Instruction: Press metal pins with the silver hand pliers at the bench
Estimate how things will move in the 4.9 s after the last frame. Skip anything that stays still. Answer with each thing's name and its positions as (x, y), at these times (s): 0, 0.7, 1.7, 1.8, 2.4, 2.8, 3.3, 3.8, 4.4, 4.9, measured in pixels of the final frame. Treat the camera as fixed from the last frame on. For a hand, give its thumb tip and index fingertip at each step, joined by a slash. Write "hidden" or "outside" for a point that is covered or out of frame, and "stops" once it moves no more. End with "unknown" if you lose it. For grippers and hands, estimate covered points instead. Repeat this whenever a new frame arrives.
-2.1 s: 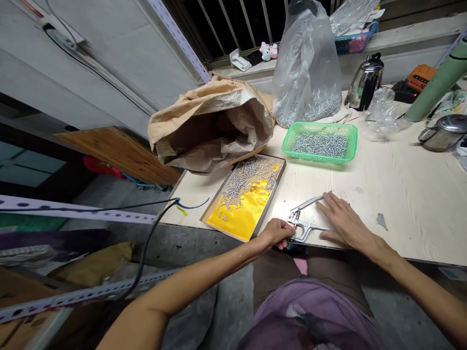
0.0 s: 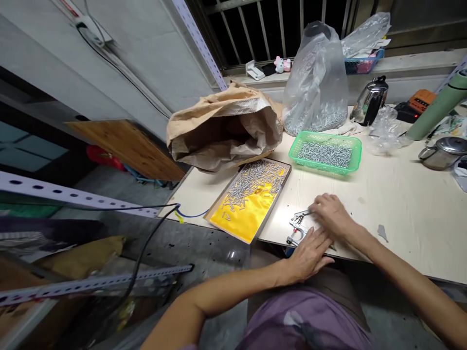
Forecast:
silver hand pliers: (301, 226) (305, 227) (305, 227) (305, 227) (304, 228) (305, 227) (304, 227) (314, 228) (324, 228) (303, 225)
left hand: (333, 261)/(334, 240) (273, 196)/(277, 196) (299, 231)/(289, 236) (299, 233)/(289, 237) (293, 236)/(286, 238) (294, 238)/(286, 238) (297, 239)/(288, 239) (310, 240)/(311, 225) (323, 233)/(318, 228) (333, 262)/(335, 240)
right hand: (313, 212)/(310, 211) (318, 150)/(314, 136) (325, 240)/(322, 244) (325, 240)/(322, 244) (324, 240)/(325, 248) (325, 239)/(325, 249) (318, 239)/(315, 210) (321, 236)/(313, 214) (329, 232)/(329, 235) (334, 217)/(331, 216)

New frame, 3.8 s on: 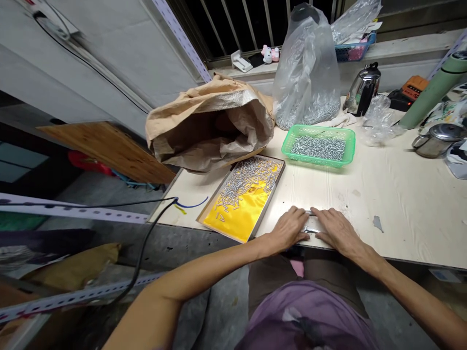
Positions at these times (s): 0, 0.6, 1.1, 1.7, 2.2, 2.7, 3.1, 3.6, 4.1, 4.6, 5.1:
silver hand pliers: (310, 224) (320, 223) (300, 221) (301, 221) (297, 225) (305, 220) (305, 223) stops
small metal pin: hidden hidden hidden hidden hidden (292, 218) (293, 222) (294, 226) (297, 227) hidden hidden
left hand: (307, 235)/(307, 220) (319, 228)/(315, 223) (331, 255)/(332, 234) (331, 265)/(332, 246) (258, 187)/(261, 192) (287, 216)/(288, 217) (278, 225)/(280, 228) (291, 227)/(290, 230) (299, 232)/(293, 238) (303, 236)/(290, 242) (335, 229)/(323, 219)
right hand: (318, 230)/(309, 210) (325, 226)/(326, 229) (330, 211)/(327, 210) (284, 223)/(286, 228) (314, 169)/(309, 164) (327, 232)/(325, 237) (329, 231)/(330, 239) (331, 232)/(329, 239) (331, 231)/(330, 240) (326, 239)/(325, 230) (320, 240)/(322, 207)

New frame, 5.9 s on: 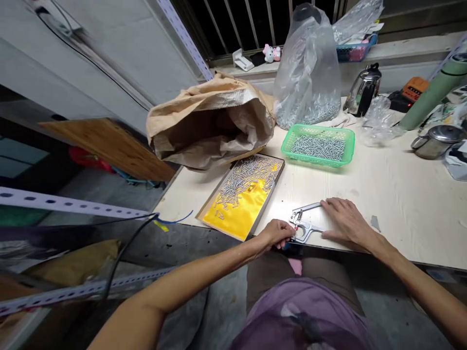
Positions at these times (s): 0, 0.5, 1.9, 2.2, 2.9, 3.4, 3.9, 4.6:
silver hand pliers: (304, 221) (305, 221) (306, 223) (306, 224) (320, 223) (324, 223) (321, 219) (303, 218)
left hand: (300, 231)/(293, 235) (301, 232)/(292, 237) (298, 233)/(293, 235) (300, 232)/(293, 235) (317, 234)/(324, 212) (323, 229)/(320, 221) (323, 227)/(323, 215) (313, 274)/(315, 264)
right hand: (323, 232)/(320, 203) (322, 231)/(320, 203) (332, 207)/(327, 213) (318, 235)/(319, 208) (325, 234)/(320, 208) (327, 226)/(328, 220) (325, 225)/(327, 212) (286, 221)/(286, 225)

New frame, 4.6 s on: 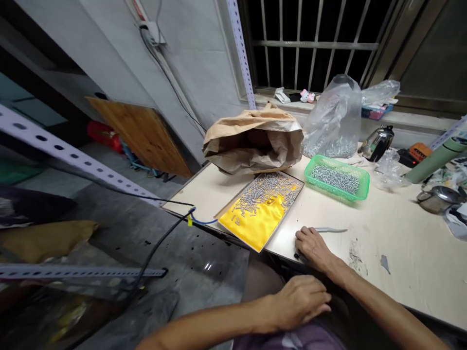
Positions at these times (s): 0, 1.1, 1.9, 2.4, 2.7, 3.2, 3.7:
left hand: (327, 303)/(328, 293) (283, 198)/(286, 202) (303, 248)/(297, 252) (301, 251)/(294, 256) (301, 253)/(293, 256) (302, 253)/(293, 256) (300, 243)/(295, 247)
right hand: (299, 242)/(297, 246) (334, 242)/(329, 241) (327, 262)/(322, 262) (327, 261)/(323, 262) (326, 263)/(323, 262) (321, 262)/(327, 231) (325, 258)/(327, 242)

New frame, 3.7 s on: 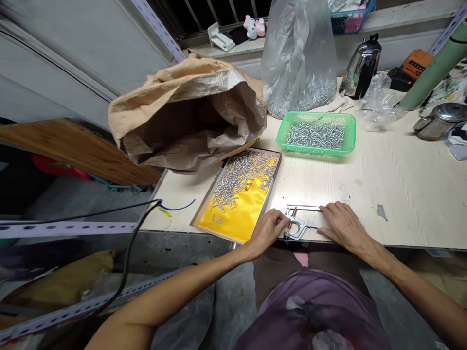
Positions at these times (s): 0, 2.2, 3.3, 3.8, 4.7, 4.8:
silver hand pliers: (301, 221) (298, 212) (297, 218) (297, 218) (312, 215) (313, 215)
left hand: (290, 219)/(286, 224) (331, 247)/(329, 222) (260, 174)/(262, 177) (262, 175)/(261, 179) (306, 223)/(299, 230) (307, 223)/(300, 231)
right hand: (319, 224)/(319, 209) (283, 217)/(283, 223) (327, 142)/(321, 135) (321, 219)/(311, 217) (342, 219)/(333, 221) (341, 219)/(333, 222)

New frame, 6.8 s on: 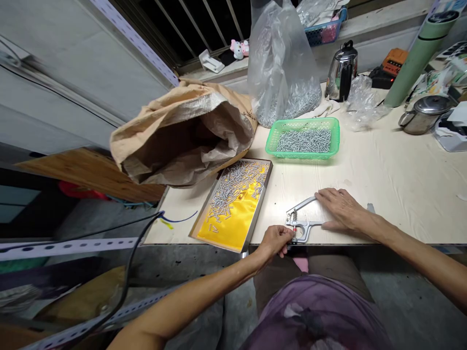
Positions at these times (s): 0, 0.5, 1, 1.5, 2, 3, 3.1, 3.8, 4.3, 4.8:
silver hand pliers: (303, 218) (303, 218) (303, 219) (304, 220) (321, 219) (300, 220) (298, 221) (301, 219) (299, 219) (304, 214)
small metal pin: (294, 227) (295, 227) (294, 227) (294, 224) hidden hidden hidden (293, 225) (289, 224) (274, 166)
left hand: (298, 231)/(293, 239) (299, 232)/(293, 239) (297, 232)/(293, 238) (299, 230)/(296, 231) (318, 225)/(321, 208) (333, 248)/(334, 227) (337, 253)/(336, 233) (300, 239)/(299, 239) (292, 230)/(284, 234) (272, 173)/(271, 173)
right hand: (321, 221)/(313, 197) (323, 221)/(314, 198) (323, 222)/(315, 198) (324, 223)/(321, 210) (327, 225)/(324, 211) (320, 213)/(313, 203) (305, 216)/(297, 212) (318, 196)/(320, 200) (316, 228)/(313, 226) (324, 216)/(318, 218)

